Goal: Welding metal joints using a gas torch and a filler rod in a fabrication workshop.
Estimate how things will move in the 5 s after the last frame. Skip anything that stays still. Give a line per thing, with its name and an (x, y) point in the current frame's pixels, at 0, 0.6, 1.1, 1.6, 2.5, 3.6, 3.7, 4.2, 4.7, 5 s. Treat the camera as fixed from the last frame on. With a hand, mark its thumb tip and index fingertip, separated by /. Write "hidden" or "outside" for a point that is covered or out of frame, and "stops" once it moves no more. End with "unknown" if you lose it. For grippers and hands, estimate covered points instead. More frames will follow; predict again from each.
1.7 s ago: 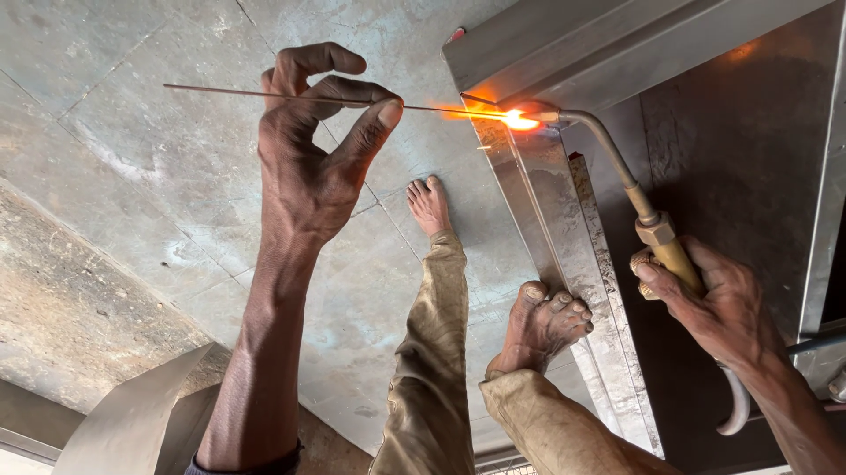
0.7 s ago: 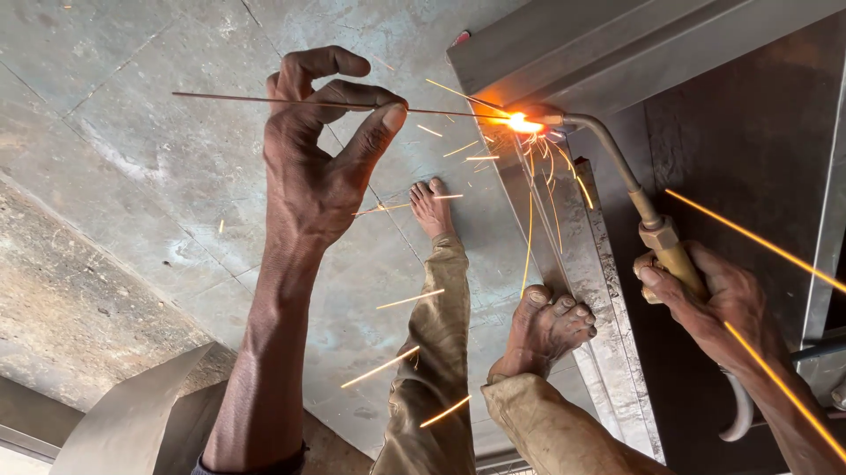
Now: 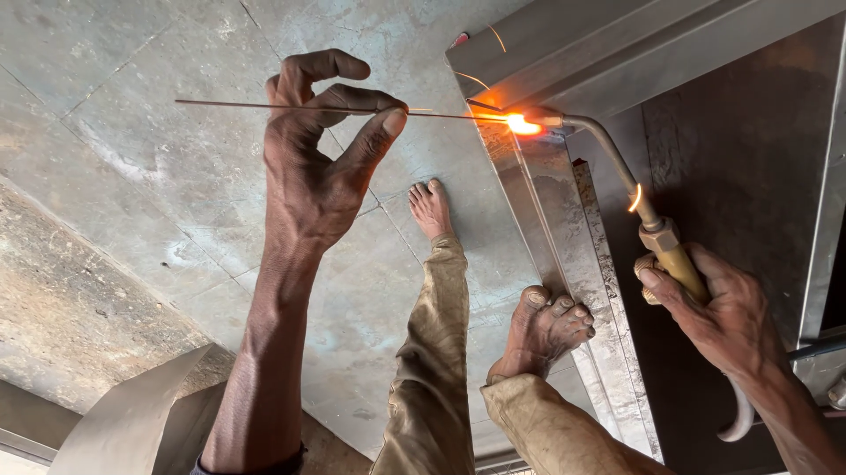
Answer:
thin metal filler rod: (344, 110) (342, 110) (344, 113) (347, 116) (347, 118) (318, 112) (313, 112) (308, 116) (260, 140) (257, 215)
brass gas welding torch: (657, 232) (649, 231) (654, 232) (653, 233) (653, 233) (660, 232) (657, 231) (655, 232) (709, 276) (740, 301)
left hand: (410, 129)/(395, 110) (410, 130)/(395, 111) (413, 133)/(398, 113) (413, 134)/(398, 114) (420, 135)/(405, 113) (385, 118)/(373, 109) (377, 118)/(366, 109) (371, 116)/(359, 111) (306, 138)/(306, 142) (245, 232)/(266, 225)
right hand: (646, 281)/(652, 259) (641, 279)/(649, 265) (645, 279)/(651, 262) (646, 281)/(652, 264) (644, 282)/(655, 271) (650, 281)/(657, 257) (648, 281)/(656, 263) (647, 283)/(662, 273) (800, 302)/(794, 294) (766, 341)/(765, 324)

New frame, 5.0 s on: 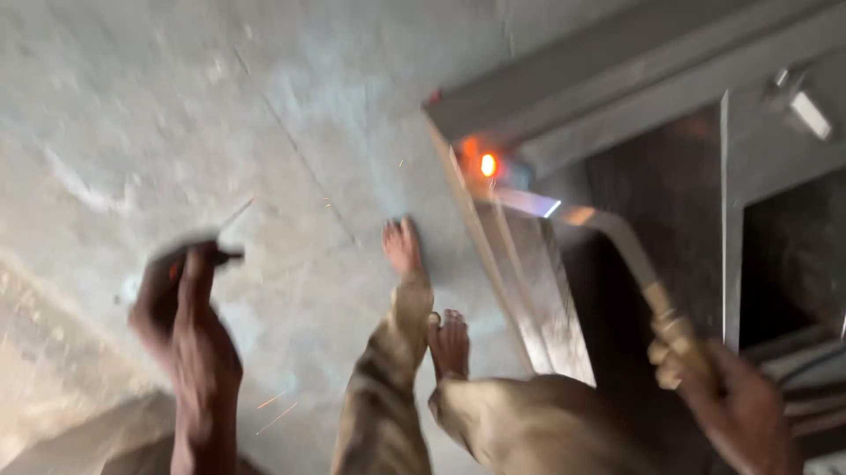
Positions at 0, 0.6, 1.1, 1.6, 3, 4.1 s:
thin metal filler rod: (211, 237) (590, 356) (593, 356) (593, 353) (591, 348) (621, 265)
brass gas welding torch: (666, 319) (659, 301) (659, 291) (652, 282) (648, 280) (753, 274)
left hand: (198, 254)/(220, 247) (571, 329)/(581, 305) (552, 341)/(594, 322) (538, 340)/(593, 322) (551, 334)/(585, 310) (598, 312)/(605, 303)
right hand: (687, 356)/(687, 340) (657, 345)/(664, 318) (658, 332)/(665, 309) (651, 333)/(649, 309) (642, 321)/(649, 312) (728, 318)/(707, 312)

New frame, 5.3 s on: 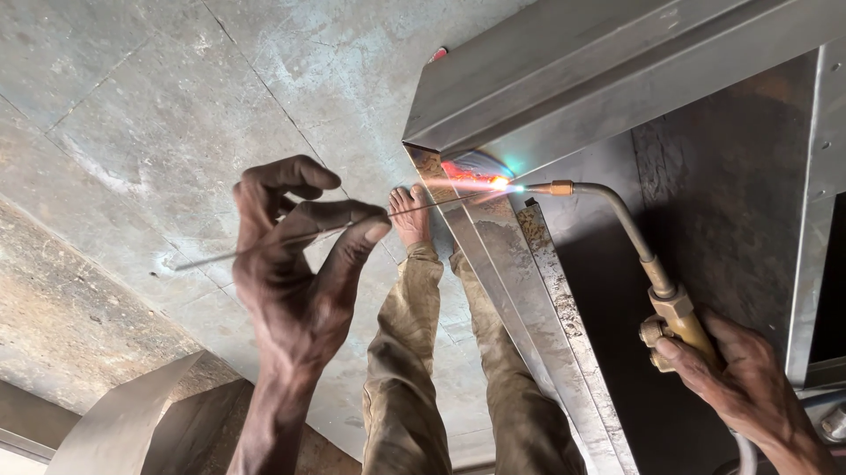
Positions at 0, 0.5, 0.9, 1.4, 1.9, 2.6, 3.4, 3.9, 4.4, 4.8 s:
thin metal filler rod: (337, 228) (341, 234) (340, 233) (343, 237) (347, 233) (369, 260) (381, 265) (533, 304) (619, 326) (622, 324)
brass gas welding torch: (668, 297) (658, 294) (652, 292) (653, 292) (652, 292) (652, 291) (655, 292) (783, 300) (669, 306) (670, 302)
left hand: (393, 230)/(372, 214) (400, 238)/(375, 222) (399, 232)/(375, 220) (407, 238)/(382, 222) (408, 235)/(387, 218) (433, 257)/(412, 229) (447, 257)/(427, 226) (484, 331)/(498, 319) (564, 323)/(565, 310) (579, 319)/(556, 313)
right hand: (662, 347)/(658, 321) (652, 343)/(649, 313) (651, 342)/(646, 314) (655, 344)/(649, 314) (652, 344)/(649, 309) (655, 345)/(649, 309) (657, 348)/(650, 314) (747, 342)/(727, 321) (662, 353)/(668, 333) (663, 351)/(673, 337)

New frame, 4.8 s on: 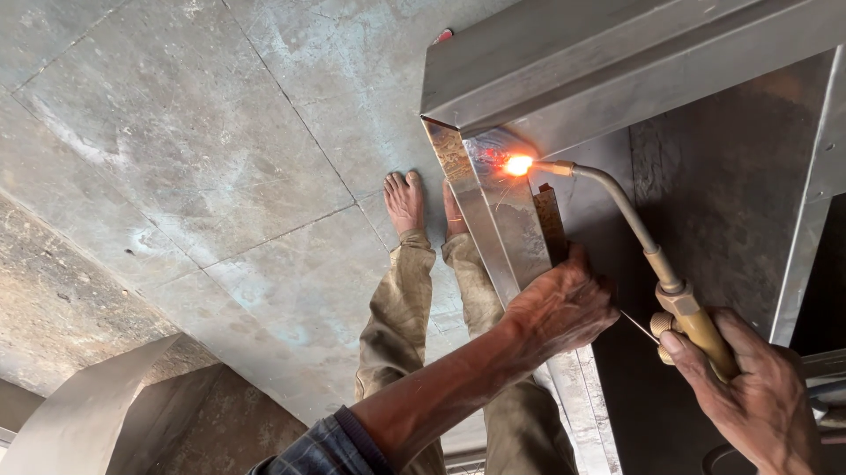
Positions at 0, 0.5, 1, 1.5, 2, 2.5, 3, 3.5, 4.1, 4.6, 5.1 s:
thin metal filler rod: (627, 317) (630, 328) (464, 202) (392, 237) (392, 240) (374, 245) (625, 306) (624, 310) stops
brass gas welding torch: (675, 296) (697, 296) (717, 293) (660, 287) (660, 287) (754, 289) (686, 290) (679, 290) (682, 284) stops
left hand: (583, 311)/(560, 304) (612, 323)/(598, 321) (456, 221)/(451, 206) (422, 240)/(400, 211) (423, 243)/(403, 212) (429, 292)/(410, 278) (579, 301)/(575, 291) (582, 305)/(569, 295) (586, 310)/(575, 306) (582, 309)/(588, 298) (586, 305)/(580, 298)
right hand: (667, 345)/(676, 331) (707, 351)/(705, 342) (715, 342)/(707, 317) (656, 337)/(656, 315) (659, 338)/(657, 315) (740, 331)/(738, 304) (687, 346)/(686, 324) (679, 345)/(692, 335) (677, 342)/(684, 323) (675, 339)/(692, 326) (686, 348)/(695, 329)

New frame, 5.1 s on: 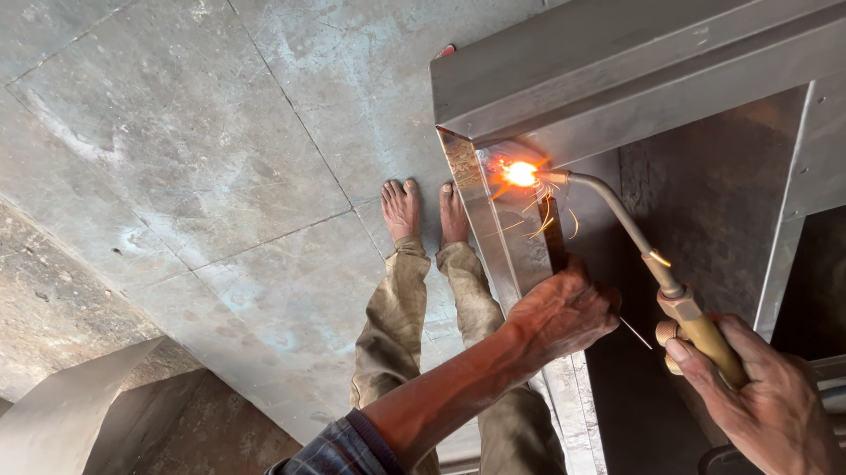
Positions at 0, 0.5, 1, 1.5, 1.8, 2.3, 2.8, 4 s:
brass gas welding torch: (677, 301) (685, 303) (683, 299) (686, 298) (688, 297) stops
left hand: (584, 314)/(578, 308) (585, 315)/(577, 306) (591, 323)/(587, 313) (592, 322)/(587, 311) (586, 326)/(593, 312) (592, 325)/(595, 310) (591, 323)/(593, 312) (585, 327)/(605, 311)

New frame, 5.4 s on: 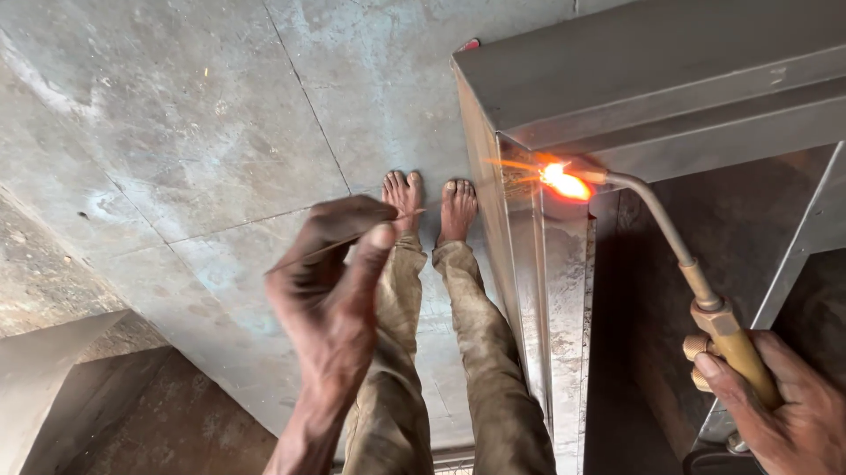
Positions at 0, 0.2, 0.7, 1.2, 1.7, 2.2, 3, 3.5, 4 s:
thin metal filler rod: (350, 237) (412, 210) (409, 216) (412, 216) (407, 206) (405, 206) (409, 214) (387, 211) (369, 197)
left hand: (376, 232)/(374, 229) (412, 224)/(404, 213) (409, 230)/(396, 213) (419, 230)/(405, 210) (409, 219)/(398, 201) (412, 218)/(401, 203) (423, 226)/(410, 204) (403, 221)/(390, 210) (373, 205)/(363, 201)
right hand: (704, 368)/(700, 326) (701, 364)/(699, 323) (697, 364)/(695, 343) (696, 366)/(694, 338) (694, 366)/(691, 348) (695, 369)/(693, 349) (696, 368)/(694, 336) (701, 372)/(698, 354) (701, 369)/(702, 327)

